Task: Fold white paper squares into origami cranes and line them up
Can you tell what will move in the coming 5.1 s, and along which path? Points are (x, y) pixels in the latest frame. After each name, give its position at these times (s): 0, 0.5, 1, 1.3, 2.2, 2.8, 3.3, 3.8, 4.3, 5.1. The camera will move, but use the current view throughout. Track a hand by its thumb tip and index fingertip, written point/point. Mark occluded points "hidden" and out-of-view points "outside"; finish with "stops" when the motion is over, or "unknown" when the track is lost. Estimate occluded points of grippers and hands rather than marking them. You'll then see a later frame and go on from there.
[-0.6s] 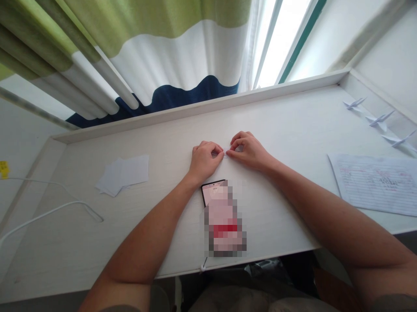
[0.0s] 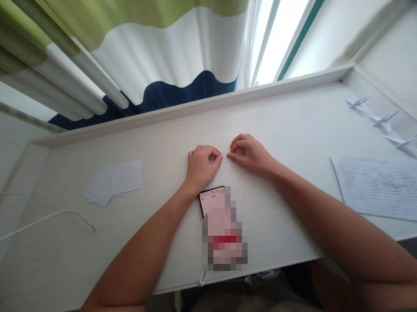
partly folded white paper crane: (224, 157) (224, 158) (224, 155) (223, 155) (223, 156) (223, 156) (215, 154) (226, 162) (225, 160) (223, 159)
left hand: (219, 157)/(220, 160) (220, 158)/(221, 160) (221, 157)/(220, 161) (219, 157)/(218, 161) (219, 156)/(217, 162) (217, 158)/(214, 156) (217, 156)/(207, 152) (221, 167)/(223, 165) (226, 171)/(229, 162) (221, 162)/(221, 164)
right hand: (228, 155)/(232, 158) (227, 157)/(229, 160) (225, 159)/(229, 161) (225, 157)/(227, 161) (224, 156)/(229, 160) (226, 157)/(231, 153) (227, 158)/(219, 160) (237, 172)/(228, 168) (235, 166)/(224, 167) (228, 161)/(223, 161)

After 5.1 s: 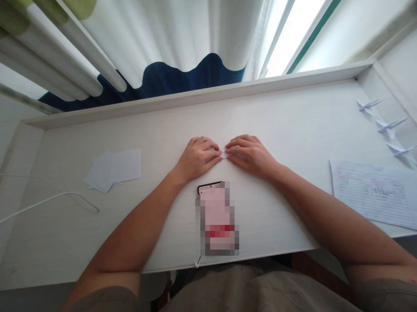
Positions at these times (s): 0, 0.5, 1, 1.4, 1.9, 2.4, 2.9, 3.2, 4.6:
right hand: (228, 157)/(224, 157) (233, 155)/(226, 156) (229, 157)/(224, 158) (228, 158)/(226, 161) (227, 157)/(226, 160) (227, 156)/(226, 159) (227, 154)/(229, 157) (227, 154)/(231, 157) (227, 157)/(231, 161)

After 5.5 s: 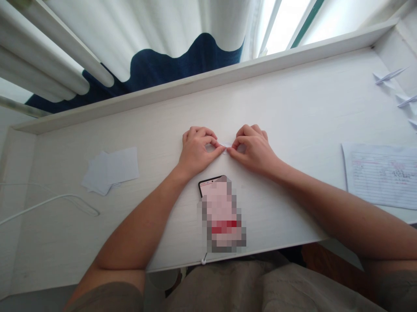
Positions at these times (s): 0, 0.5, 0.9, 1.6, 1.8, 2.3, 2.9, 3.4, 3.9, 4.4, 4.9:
left hand: (222, 146)/(218, 151) (222, 146)/(213, 147) (223, 146)/(217, 149) (224, 150)/(224, 148) (225, 150)/(224, 151) (224, 153)/(223, 159) (224, 150)/(224, 149) (223, 146)/(222, 147) (220, 144)/(217, 148) (221, 143)/(217, 147) (223, 147)/(222, 145)
right hand: (228, 149)/(234, 155) (230, 153)/(227, 150) (233, 152)/(228, 156) (231, 154)/(228, 151) (231, 153)/(227, 154) (232, 157)/(224, 159) (233, 156)/(225, 157) (232, 157)/(227, 159) (232, 160)/(226, 160) (231, 158)/(227, 160) (227, 152)/(229, 143)

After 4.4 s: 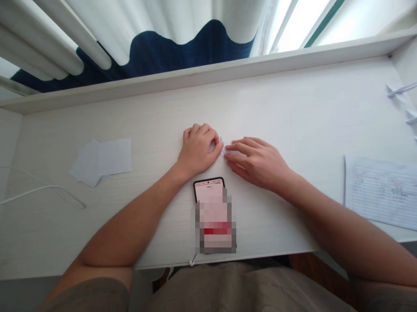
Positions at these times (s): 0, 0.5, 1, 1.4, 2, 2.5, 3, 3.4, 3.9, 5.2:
left hand: (220, 143)/(217, 146) (222, 147)/(222, 144) (220, 144)/(226, 149) (225, 152)/(227, 153) (226, 150)/(227, 148) (225, 148)/(224, 152) (224, 147)/(223, 149) (224, 148)/(223, 151) (224, 147)/(221, 150) (223, 145)/(224, 146)
right hand: (230, 160)/(225, 160) (226, 152)/(229, 143) (236, 144)/(228, 150) (230, 152)/(227, 155) (229, 152)/(226, 155) (229, 150)/(228, 153) (229, 147)/(230, 151) (231, 149)/(232, 153) (231, 147)/(232, 152) (230, 146)/(227, 149)

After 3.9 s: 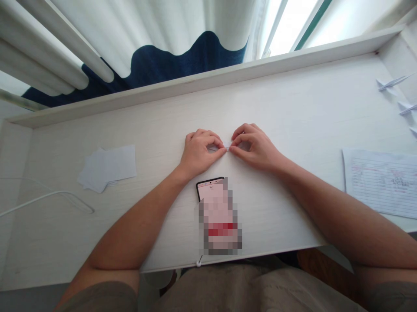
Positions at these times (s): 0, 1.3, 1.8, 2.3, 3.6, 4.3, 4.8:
right hand: (230, 148)/(232, 152) (230, 147)/(227, 150) (229, 146)/(229, 150) (228, 144)/(230, 146) (226, 142)/(228, 145) (232, 144)/(230, 142) (229, 145)/(224, 144)

